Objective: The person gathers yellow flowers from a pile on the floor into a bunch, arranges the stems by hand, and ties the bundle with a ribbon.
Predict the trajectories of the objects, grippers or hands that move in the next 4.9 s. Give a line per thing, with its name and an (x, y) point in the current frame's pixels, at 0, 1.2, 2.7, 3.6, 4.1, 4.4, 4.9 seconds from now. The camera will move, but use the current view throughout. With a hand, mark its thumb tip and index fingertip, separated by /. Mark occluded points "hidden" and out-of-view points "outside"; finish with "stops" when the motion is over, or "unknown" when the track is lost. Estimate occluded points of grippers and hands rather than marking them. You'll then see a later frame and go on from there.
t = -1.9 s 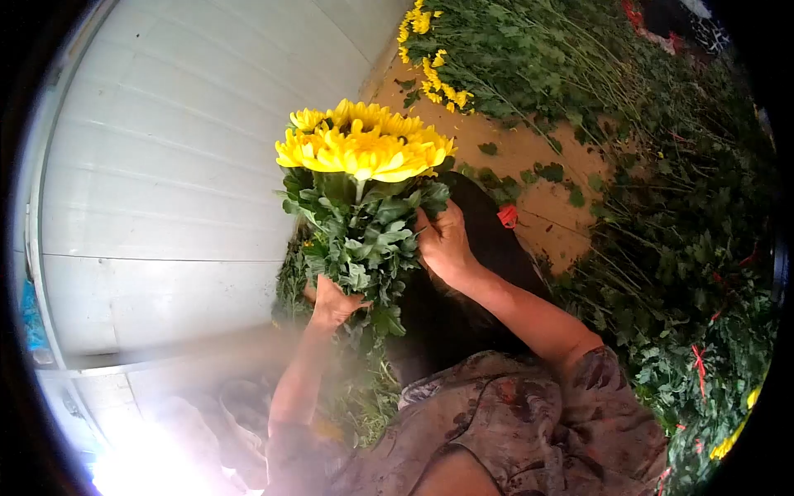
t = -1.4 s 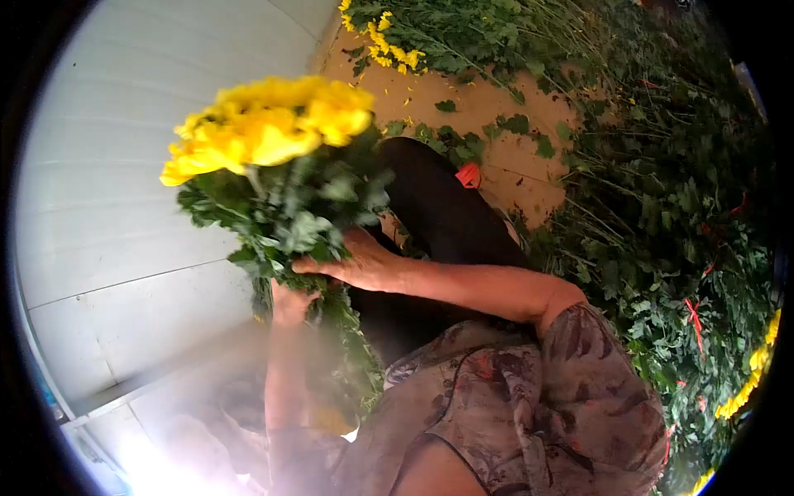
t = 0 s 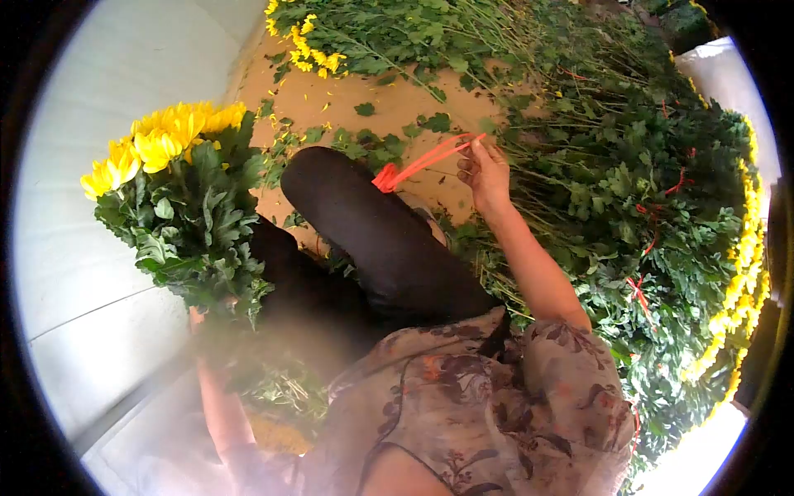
bunch of yellow chrysanthemums: (192, 217) (209, 242) (308, 283) (310, 282) (312, 272) stops
red ribbon: (434, 155) (264, 231) (313, 203) (306, 179) (303, 229) (297, 231) (314, 243)
left hand: (224, 296)/(218, 282) (209, 313)/(198, 305) (322, 253)/(304, 212) (329, 254)/(313, 245) (286, 226)/(298, 230) (279, 227)/(302, 237) (304, 245)/(306, 228)
right hand: (474, 141)/(468, 143) (262, 248)/(254, 250) (278, 197)/(279, 204) (291, 196)/(294, 207) (296, 213)/(307, 228) (305, 248)/(296, 226) (314, 228)/(313, 220)

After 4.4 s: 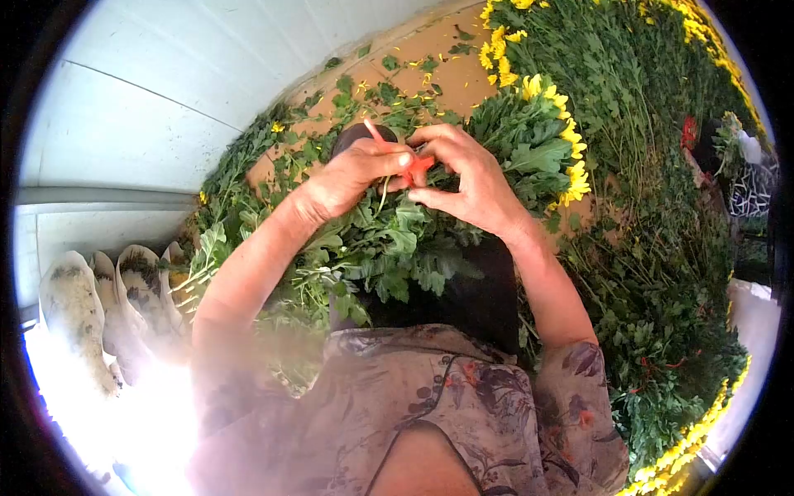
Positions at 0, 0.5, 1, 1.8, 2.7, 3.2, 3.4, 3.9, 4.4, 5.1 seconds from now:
bunch of yellow chrysanthemums: (403, 217) (397, 219) (363, 249) (246, 258) (406, 251) (380, 260) (381, 266) (391, 250) (388, 234) (393, 229)
red ribbon: (416, 167) (418, 191) (398, 222) hidden (446, 223) (436, 225) (413, 206) (415, 171) (388, 161) (416, 196)
left hand: (412, 151)/(420, 178) (415, 187)/(434, 172) (407, 185)/(401, 178) (392, 154)/(382, 151) (399, 153)/(402, 179) (427, 210)/(405, 194) (428, 216)/(422, 197) (412, 186)/(407, 172) (408, 199)/(415, 191) (391, 201)/(386, 188)
right hand: (418, 190)/(427, 163) (438, 179)/(441, 169) (446, 160)/(430, 134) (458, 192)/(454, 173) (466, 251)/(476, 249) (488, 231)/(481, 238) (403, 193)/(404, 181) (428, 193)/(431, 191) (433, 187)/(435, 181) (466, 197)/(466, 194)

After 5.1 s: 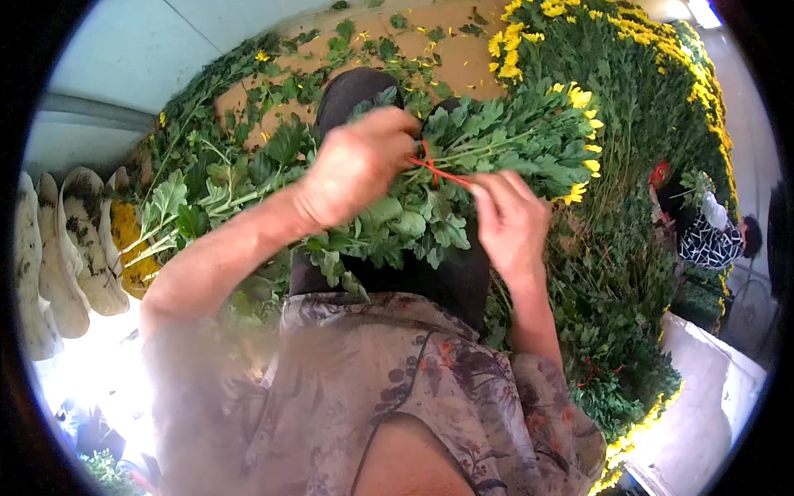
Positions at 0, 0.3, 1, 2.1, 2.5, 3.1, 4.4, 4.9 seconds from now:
bunch of yellow chrysanthemums: (397, 192) (397, 192) (406, 156) (624, 227) (620, 340) (604, 358) hidden hidden
red ribbon: (432, 167) (436, 191) hidden hidden hidden hidden hidden hidden
left hand: (404, 163)/(407, 148) (392, 193)/(403, 166) (182, 212)/(126, 182) (298, 48)/(298, 38) (288, 87)/(292, 72) (258, 110)/(263, 102) (308, 141)/(310, 136) (417, 124)/(439, 126)
right hand: (478, 186)/(478, 184) (451, 230)/(486, 187) (507, 199)/(508, 121) (597, 232)/(648, 189) (618, 349)/(632, 328) (585, 355)/(607, 340) (467, 229)/(464, 235) (465, 247)/(462, 252)

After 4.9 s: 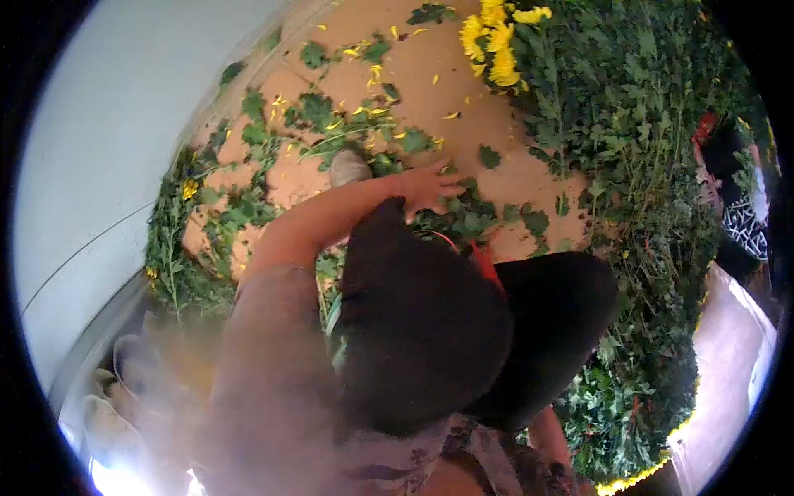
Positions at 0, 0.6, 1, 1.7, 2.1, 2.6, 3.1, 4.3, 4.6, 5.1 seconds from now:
bunch of yellow chrysanthemums: hidden hidden (513, 92) (498, 71) (505, 68) (487, 78) (480, 86) (406, 107) (406, 112) (389, 102)
left hand: (420, 206)/(448, 201) (257, 229)/(259, 209) (486, 121)/(482, 112) (505, 110)/(500, 105) (523, 94)/(521, 96) (487, 91)/(490, 88) (485, 97)/(489, 91) (379, 116)/(388, 118) (374, 116)/(385, 118) (360, 116)/(383, 112)
right hand: (500, 347)/(499, 339) (557, 272)/(553, 257) (508, 164)/(516, 149) (636, 97)/(672, 73) (647, 106)/(670, 82) (592, 133)/(617, 104) (617, 86)/(629, 67) (625, 86)/(664, 91) (598, 108)/(627, 88) (531, 152)/(551, 104)

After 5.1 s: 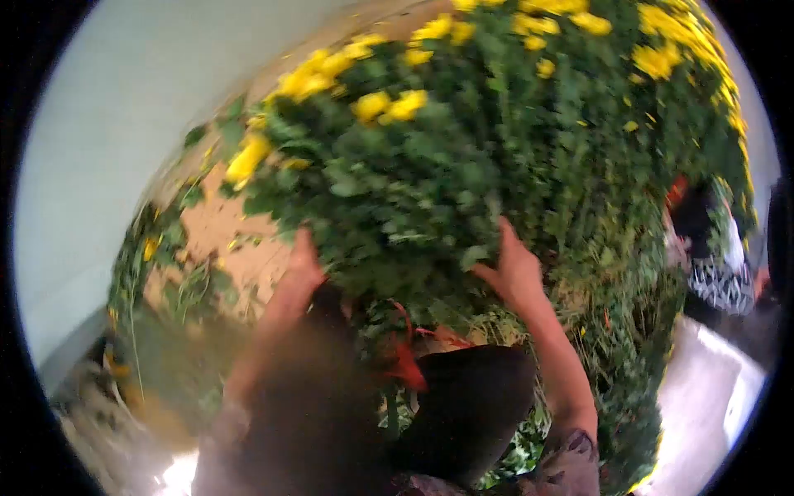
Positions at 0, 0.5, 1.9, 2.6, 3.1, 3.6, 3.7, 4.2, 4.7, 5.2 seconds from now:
bunch of yellow chrysanthemums: (335, 211) (320, 232) (278, 283) (319, 277) (296, 272) (296, 269) (288, 269) stops
left hand: (308, 218)/(332, 214) (278, 226)/(308, 215) (312, 296)/(324, 272) (328, 282)/(344, 273) (304, 278)/(325, 265) (302, 273)/(321, 260) (292, 275)/(309, 259) (280, 276)/(299, 265) stops
right hand: (476, 269)/(504, 217) (470, 305)/(475, 257) (296, 274)/(295, 244) (374, 402)/(374, 321) (449, 250)/(451, 232) (411, 264)/(410, 240) (401, 279)/(400, 254) (379, 301)/(375, 277) (389, 292)/(399, 267) (360, 289)/(369, 273)

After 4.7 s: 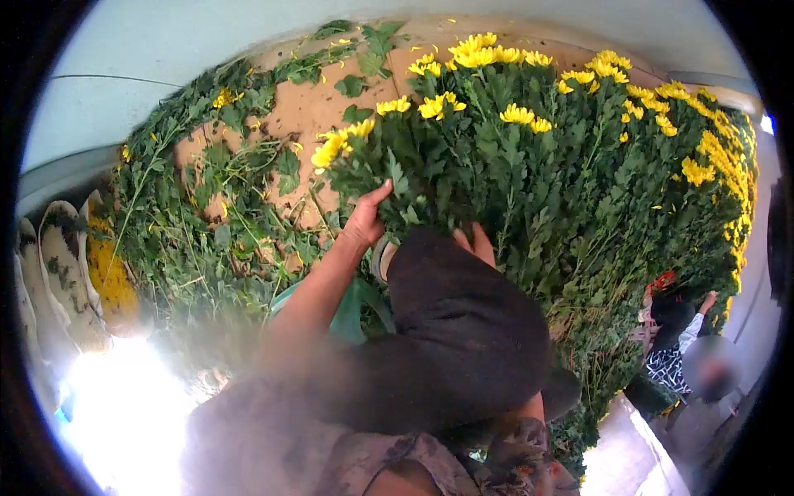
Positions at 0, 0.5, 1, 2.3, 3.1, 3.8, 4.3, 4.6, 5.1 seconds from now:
bunch of yellow chrysanthemums: (385, 180) (390, 182) (414, 176) (421, 173) (391, 189) (393, 190) (407, 175) (409, 191) (379, 196)
left hand: (390, 181)/(403, 180) (394, 180)/(404, 183) (422, 186)/(430, 186) (428, 191)/(433, 190) (409, 205)/(414, 201) (407, 202)/(413, 195) (425, 189)/(426, 185) (414, 201)/(419, 197) (380, 211)/(385, 204)
right hand: (455, 239)/(466, 224) (436, 226)/(441, 218) (492, 236)/(497, 231) (457, 242)/(468, 219) (479, 246)/(502, 213) (527, 250)/(518, 245) (485, 262)/(491, 246) (461, 265)/(470, 247) (466, 208)/(476, 192)

